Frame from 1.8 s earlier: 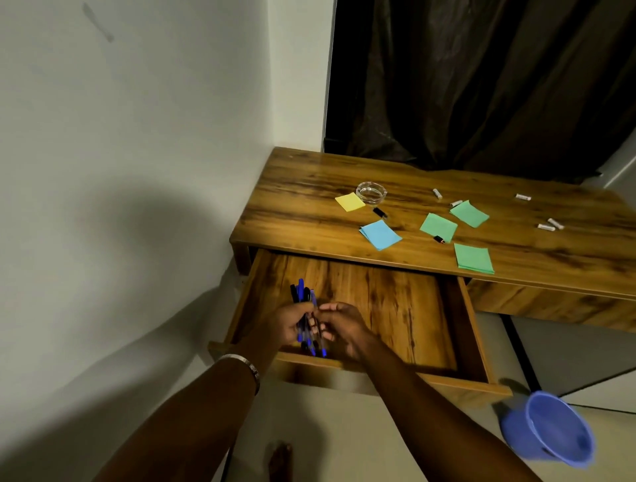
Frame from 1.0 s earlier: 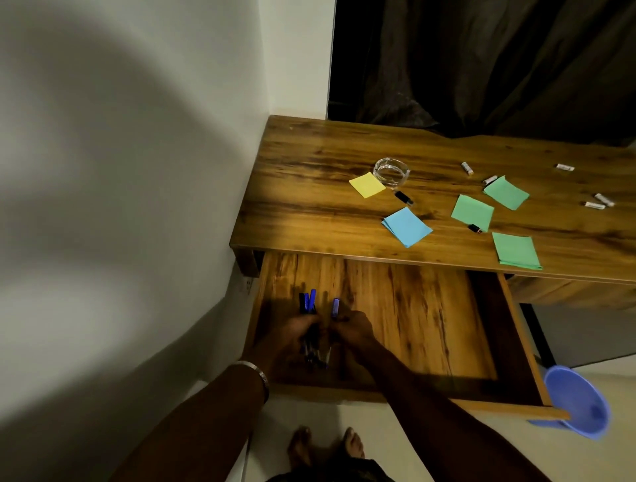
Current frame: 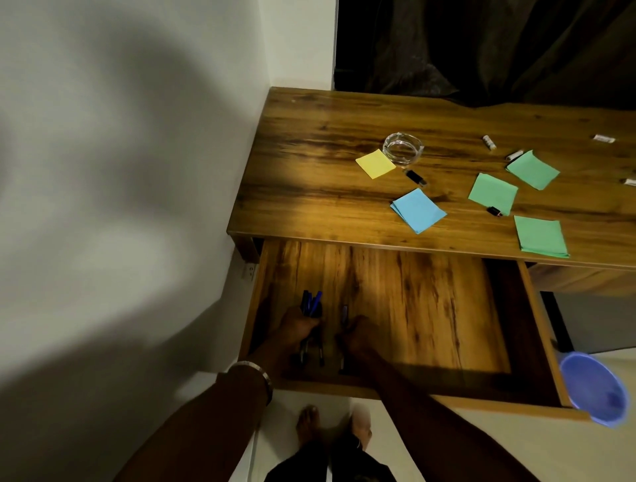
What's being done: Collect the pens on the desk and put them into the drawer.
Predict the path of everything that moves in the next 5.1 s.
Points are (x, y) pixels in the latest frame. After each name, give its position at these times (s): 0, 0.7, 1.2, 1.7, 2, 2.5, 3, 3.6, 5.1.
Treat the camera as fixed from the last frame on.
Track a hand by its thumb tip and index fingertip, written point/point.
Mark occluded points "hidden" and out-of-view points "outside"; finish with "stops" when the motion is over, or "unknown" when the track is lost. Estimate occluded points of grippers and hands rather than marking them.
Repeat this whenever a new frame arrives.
bunch of pens: (310, 326) (306, 324) (296, 320) (297, 322) (301, 319) (284, 316) (284, 308) (285, 312) (327, 320)
blue-capped pen: hidden hidden hidden hidden (311, 302) (321, 304) (303, 325) (296, 336) (300, 344)
left hand: (326, 319)/(314, 315) (330, 319)/(316, 320) (317, 310)/(316, 310) (316, 307)/(315, 312) (321, 302)/(324, 308) (307, 290)/(305, 297) (300, 285)/(301, 297) (297, 294)/(296, 303) (338, 317)/(336, 313)
right hand: (338, 333)/(349, 329) (320, 327)/(324, 326) unknown

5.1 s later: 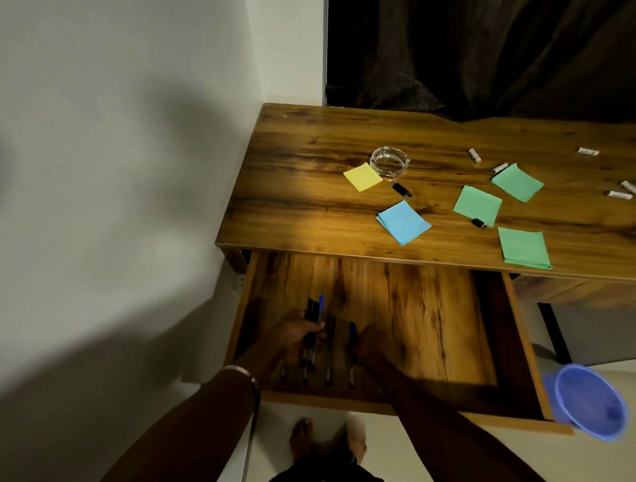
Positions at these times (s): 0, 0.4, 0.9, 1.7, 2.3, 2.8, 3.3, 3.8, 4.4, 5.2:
black-capped pen: hidden hidden hidden hidden (311, 328) (317, 334) (316, 335) (322, 336) stops
black-capped pen: hidden hidden hidden hidden hidden (288, 328) (289, 329) (294, 330) (302, 323) (302, 323)
left hand: (323, 328)/(322, 323) (326, 324)/(328, 321) (331, 322)/(333, 319) (315, 318)/(316, 318) (309, 316)/(311, 319) (297, 314)/(300, 317) (295, 311)/(291, 322) (297, 315)/(288, 316) (305, 305)/(304, 311) (412, 287)/(411, 282)
right hand: (351, 341)/(359, 341) (350, 312)/(354, 320) (337, 307)/(346, 318) (343, 320)/(357, 313) (309, 307)/(313, 313) (313, 314)/(321, 318) (319, 307)/(325, 313) (328, 307)/(330, 313) (354, 302)/(357, 306) (465, 294)/(470, 296)

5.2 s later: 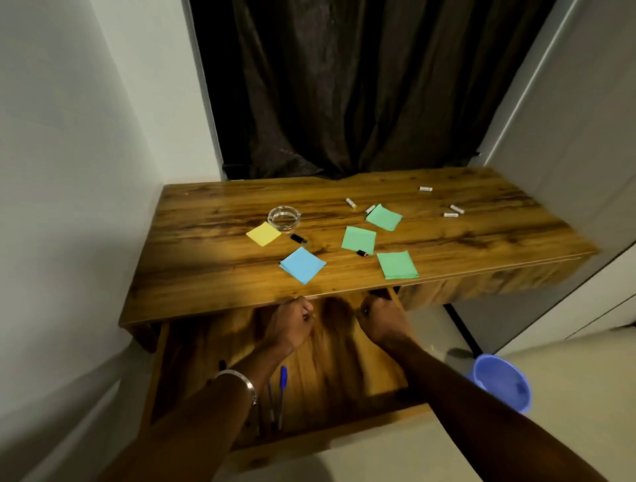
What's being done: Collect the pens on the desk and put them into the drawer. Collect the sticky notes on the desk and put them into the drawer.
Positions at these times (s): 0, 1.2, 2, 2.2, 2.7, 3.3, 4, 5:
green sticky note pad: (397, 265) (404, 261) (394, 260) (379, 261) (316, 257) (313, 273) (329, 289) (376, 364)
blue sticky note pad: (302, 265) (302, 265) (302, 265) (302, 265) (302, 265) (306, 258) (340, 286) hidden
left hand: (314, 314)/(314, 311) (400, 258)/(391, 261) (384, 261)/(372, 260) (367, 262)/(359, 263) (313, 263)/(300, 269) (300, 276)/(294, 278) (312, 283)/(307, 288) (355, 363)/(351, 365)
right hand: (355, 309)/(362, 310) (414, 256)/(416, 254) (402, 248)/(403, 249) (386, 253)/(387, 250) (332, 252)/(321, 248) (322, 261)/(318, 260) (339, 281)/(342, 279) (388, 352)/(386, 341)

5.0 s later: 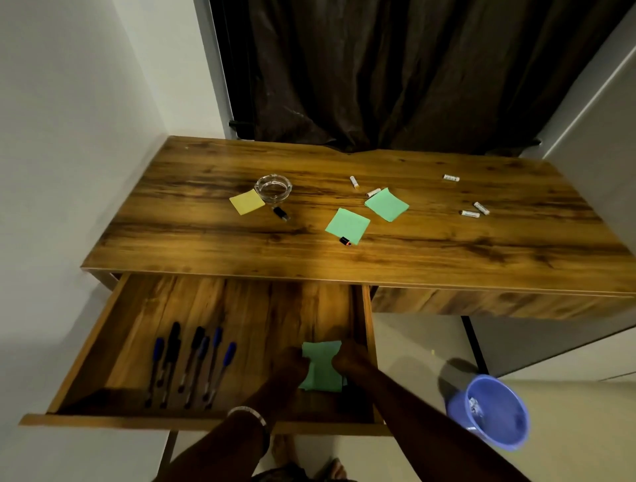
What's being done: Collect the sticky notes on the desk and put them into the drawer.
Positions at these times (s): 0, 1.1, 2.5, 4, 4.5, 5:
green sticky note pad: (322, 366) (335, 390) stops
green sticky note pad: (348, 226) (348, 226) (347, 227) (382, 213) (396, 207) (397, 210)
green sticky note pad: (387, 205) (387, 205) (387, 205) (387, 205) (399, 200) (398, 207)
left hand: (304, 358)/(303, 357) (312, 376)/(309, 375) (326, 214)/(327, 217) (375, 190)/(374, 187) unknown
right hand: (337, 356)/(343, 343) (336, 375)/(331, 363) (361, 224)/(364, 223) (400, 209)/(406, 204) (422, 195)/(424, 187) (412, 202)/(417, 197)

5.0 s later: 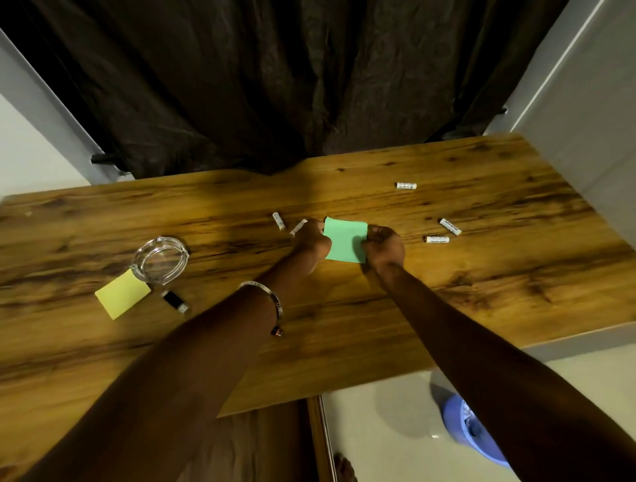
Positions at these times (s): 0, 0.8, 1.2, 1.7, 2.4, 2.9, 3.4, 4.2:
green sticky note pad: (345, 241) (333, 256) (324, 272) (304, 331) (292, 453) outside outside (286, 479)
green sticky note pad: (346, 238) (335, 243) (330, 261) (313, 308) (299, 402) (280, 441) (277, 452) (295, 443)
left hand: (327, 242)/(326, 229) (314, 255)/(310, 244) (300, 275)/(295, 265) (280, 340)/(277, 329) (263, 463)/(260, 447) outside outside outside
right hand: (360, 242)/(365, 230) (358, 259)/(360, 250) (348, 270)/(346, 262) (330, 323)/(326, 317) (324, 446)/(315, 445) outside/(291, 477) outside/(283, 459) outside/(289, 463)

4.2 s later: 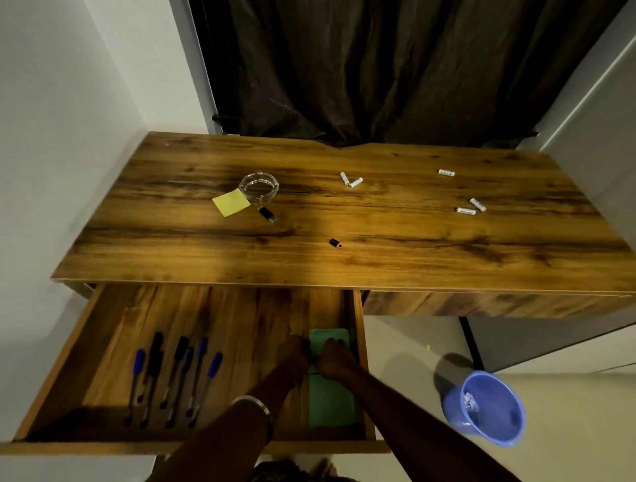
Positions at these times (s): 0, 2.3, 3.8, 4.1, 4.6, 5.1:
yellow sticky note pad: (231, 203) (209, 211) (275, 294) (302, 333) (321, 350) (321, 349)
left hand: (305, 347)/(304, 354) (189, 222)/(194, 218) (265, 301)/(262, 296) (292, 342)/(286, 336) (310, 363)/(310, 354) (310, 359)/(308, 351)
right hand: (310, 360)/(330, 342) (218, 227)/(226, 214) (293, 296)/(289, 292) (321, 330)/(316, 325) (320, 355)/(334, 341) (316, 353)/(330, 339)

